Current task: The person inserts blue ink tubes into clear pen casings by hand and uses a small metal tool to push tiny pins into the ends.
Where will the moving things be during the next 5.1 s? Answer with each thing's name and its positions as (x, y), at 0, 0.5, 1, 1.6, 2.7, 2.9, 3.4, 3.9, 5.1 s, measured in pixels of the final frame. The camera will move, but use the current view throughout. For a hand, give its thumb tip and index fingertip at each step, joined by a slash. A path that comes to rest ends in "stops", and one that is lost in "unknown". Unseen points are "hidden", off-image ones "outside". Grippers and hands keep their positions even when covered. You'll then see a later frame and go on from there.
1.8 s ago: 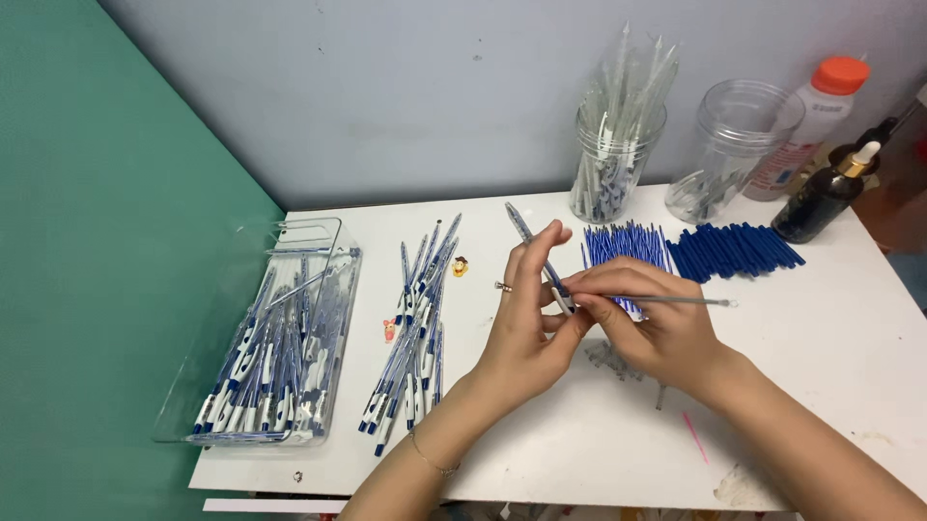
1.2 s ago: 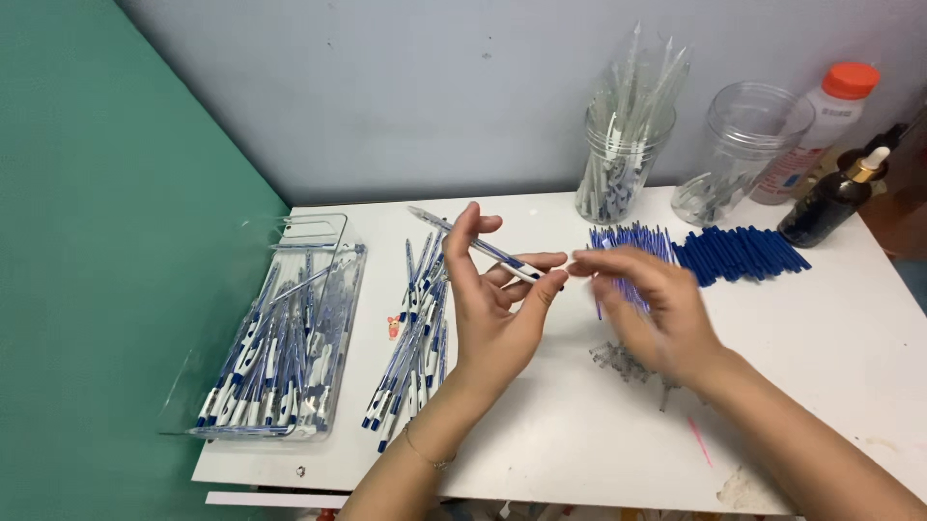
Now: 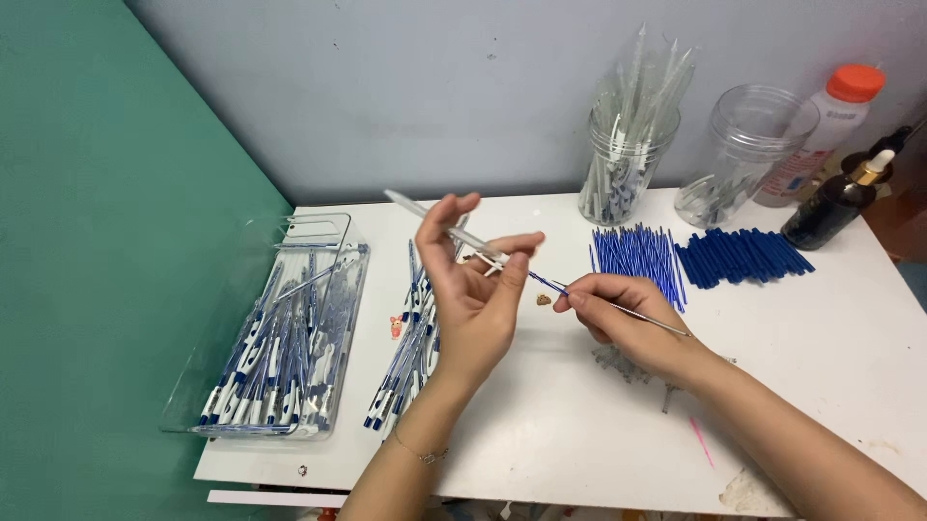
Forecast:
thin metal tool: (630, 313) (646, 301) (726, 243) (671, 279) (641, 278) (636, 278) hidden hidden (805, 214)
clear pen casing with white clip: (449, 229) (473, 225) (553, 308) (567, 280) (552, 269) (555, 263) (565, 273) (590, 269) hidden
thin blue ink refill: (543, 281) (567, 271) (657, 199) (603, 242) hidden hidden hidden hidden hidden
dark blue plunger tube: hidden hidden (688, 261) (604, 296) (584, 268) (584, 264) (739, 227) hidden hidden
left hand: (518, 254)/(453, 201) (513, 249)/(513, 222) (598, 335)/(591, 327) (618, 319)/(597, 306) (578, 281)/(583, 292) (584, 286)/(585, 294) (559, 297)/(558, 266) (582, 290)/(590, 268) (439, 291)/(433, 273)
right hand: (574, 296)/(556, 307) (586, 285)/(569, 297) (667, 213)/(654, 214) (600, 249)/(589, 250) (602, 253)/(590, 261) (587, 267)/(582, 265) (738, 234)/(739, 228) (727, 198)/(727, 204) (797, 156)/(806, 137)

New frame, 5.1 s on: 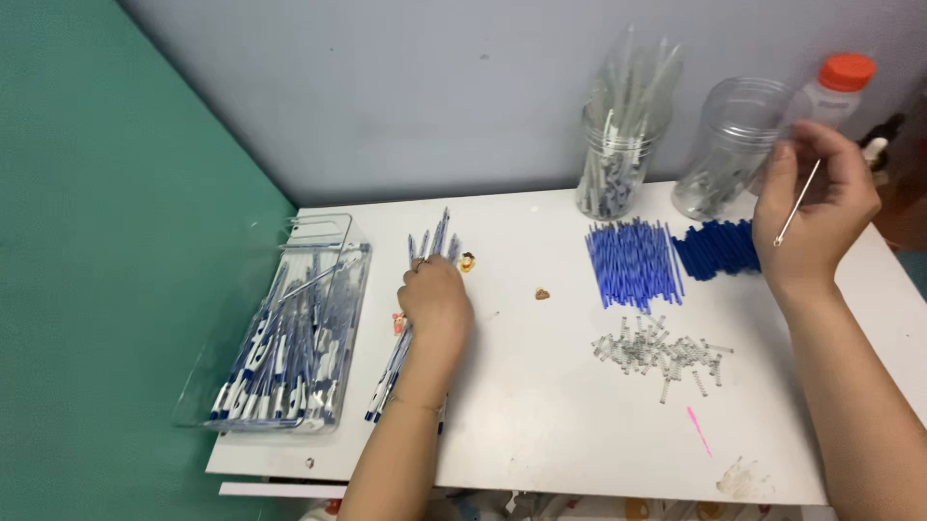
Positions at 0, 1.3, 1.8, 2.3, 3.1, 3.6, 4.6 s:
thin metal tool: (797, 203) (650, 254) (647, 254) (608, 309) (604, 312) (616, 303) (710, 254)
clear pen casing with white clip: hidden (549, 246) (549, 249) (519, 233) (502, 224) (498, 230) (550, 312)
thin blue ink refill: hidden hidden hidden hidden (554, 274) (564, 264) (653, 199)
left hand: (441, 288)/(435, 270) (554, 266)/(563, 233) (554, 270)/(558, 236) (528, 246)/(521, 220) (516, 237)/(500, 217) (506, 240)/(507, 220) (533, 324)/(543, 313)
right hand: (787, 146)/(796, 127) (596, 258)/(580, 266) (589, 261)/(578, 269) (559, 292)/(558, 283) (554, 286)/(545, 289) (568, 273)/(557, 284) (650, 207)/(627, 215)

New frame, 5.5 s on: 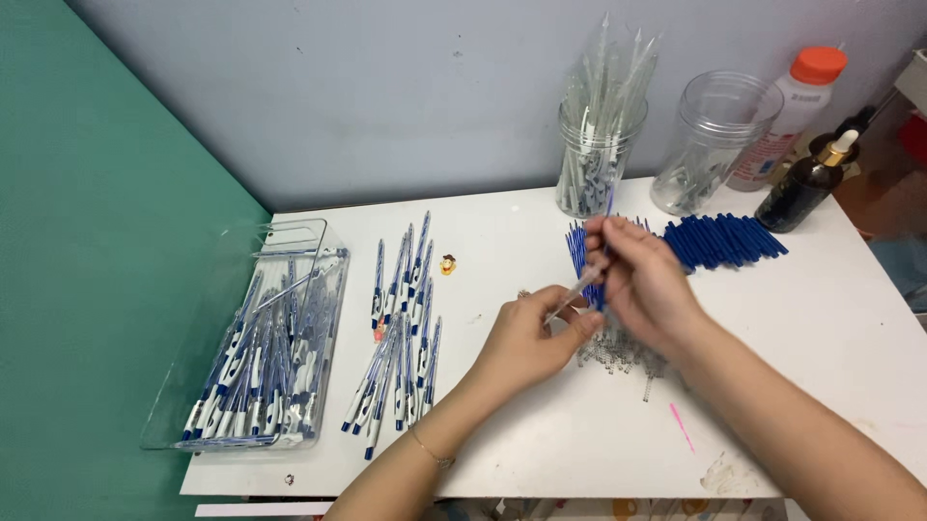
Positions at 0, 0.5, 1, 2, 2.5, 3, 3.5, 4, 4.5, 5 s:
thin metal tool: hidden hidden (636, 259) (732, 234) (633, 270) (835, 152) (810, 190) (792, 218) (778, 239) (706, 225)
clear pen casing with white clip: (566, 300) (557, 304) (550, 291) (546, 277) (562, 261) hidden hidden hidden hidden hidden
dark blue plunger tube: (598, 297) (582, 298) (573, 275) (726, 253) (812, 241) (812, 241) (812, 241) (808, 228) hidden hidden
left hand: (595, 318)/(582, 309) (580, 313)/(574, 317) (577, 299)/(566, 303) (540, 294)/(557, 285) (559, 281)/(568, 253) (482, 289)/(460, 274) (422, 294)/(417, 276) (429, 306)/(413, 276) (436, 299)/(420, 275) (513, 262)/(506, 224)
right hand: (604, 221)/(585, 225) (613, 241)/(621, 234) (578, 256)/(565, 256) (742, 222)/(740, 210) (582, 259)/(571, 258) (832, 72)/(828, 78) (851, 235)/(854, 226) (829, 244)/(806, 243) (777, 235)/(776, 230) (651, 216)/(607, 215)

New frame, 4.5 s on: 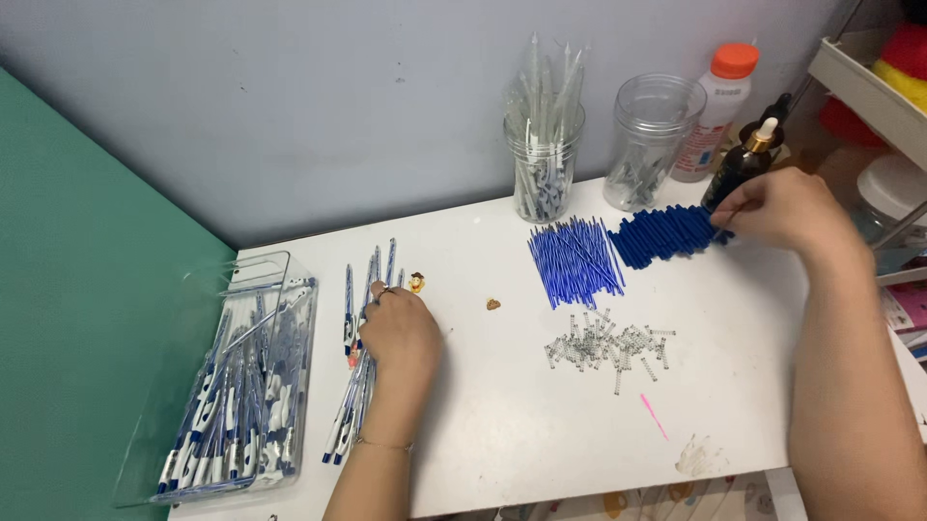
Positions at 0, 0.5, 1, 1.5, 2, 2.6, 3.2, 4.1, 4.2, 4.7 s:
thin metal tool: (721, 226) (646, 222) (549, 264) (547, 266) (546, 267) (548, 269) (550, 330) (552, 327) (560, 325) (578, 312)
clear pen casing with white clip: hidden (471, 284) (456, 276) (471, 279) (476, 283) (465, 281) (410, 260) (368, 261) (359, 262) (400, 274)
thin blue ink refill: hidden hidden hidden hidden hidden hidden (449, 280) (477, 307) (480, 305) (497, 288)
dark blue plunger tube: hidden (477, 356) (497, 335) (512, 341) (514, 343) (506, 337) (491, 314) hidden hidden hidden
left hand: (408, 319)/(390, 297) (470, 276)/(459, 240) (452, 269)/(426, 224) (467, 274)/(440, 229) (474, 279)/(447, 230) (462, 274)/(430, 232) (410, 255)/(365, 228) (359, 255)/(315, 231) (348, 257)/(303, 234) (423, 257)/(411, 231)
right hand: (720, 222)/(719, 218) (595, 219)/(558, 221) (521, 274)/(509, 286) (522, 270)/(508, 284) (520, 274)/(508, 289) (532, 268)/(517, 277) (496, 338)/(498, 324) (503, 319)/(493, 335) (505, 314)/(497, 330) (520, 303)/(511, 319)

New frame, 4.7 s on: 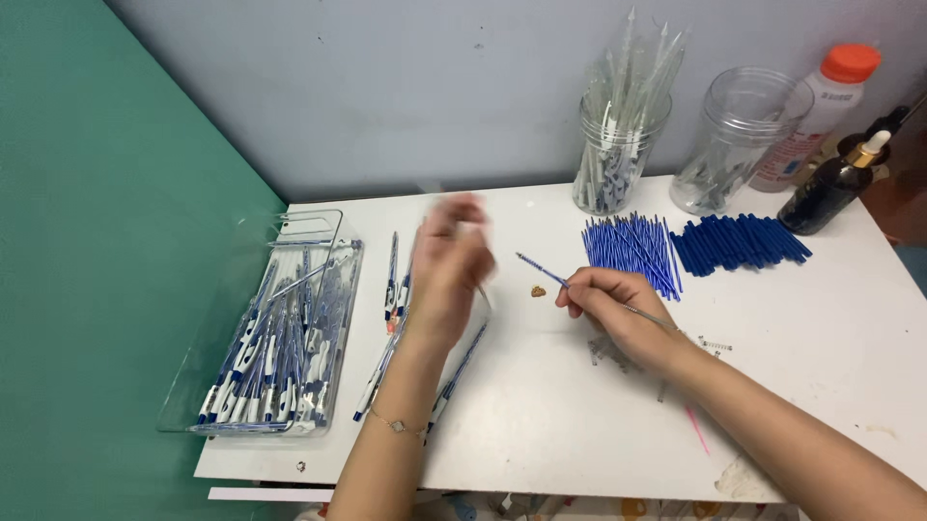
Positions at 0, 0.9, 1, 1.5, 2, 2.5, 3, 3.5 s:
thin metal tool: (634, 311) (674, 256) (663, 260) hidden hidden hidden hidden (768, 238)
clear pen casing with white clip: (456, 246) (564, 320) (561, 301) (564, 301) (564, 296) (560, 292) (552, 293) (558, 288)
thin blue ink refill: (550, 275) (615, 206) (615, 205) (600, 241) hidden hidden hidden hidden
dark blue plunger tube: hidden hidden (613, 285) (596, 286) (591, 282) (589, 273) (741, 194) hidden
left hand: (482, 232)/(472, 204) (594, 318)/(593, 318) (602, 305)/(595, 297) (596, 311)/(589, 311) (587, 311)/(585, 311) (586, 303)/(583, 304) (570, 288)/(565, 283) (558, 291)/(563, 290)
right hand: (572, 293)/(561, 308) (620, 228)/(606, 230) (612, 231)/(595, 233) (600, 243)/(581, 240) (654, 267)/(655, 261) (608, 250)/(596, 254) (726, 202)/(729, 187) (751, 227)/(760, 217)

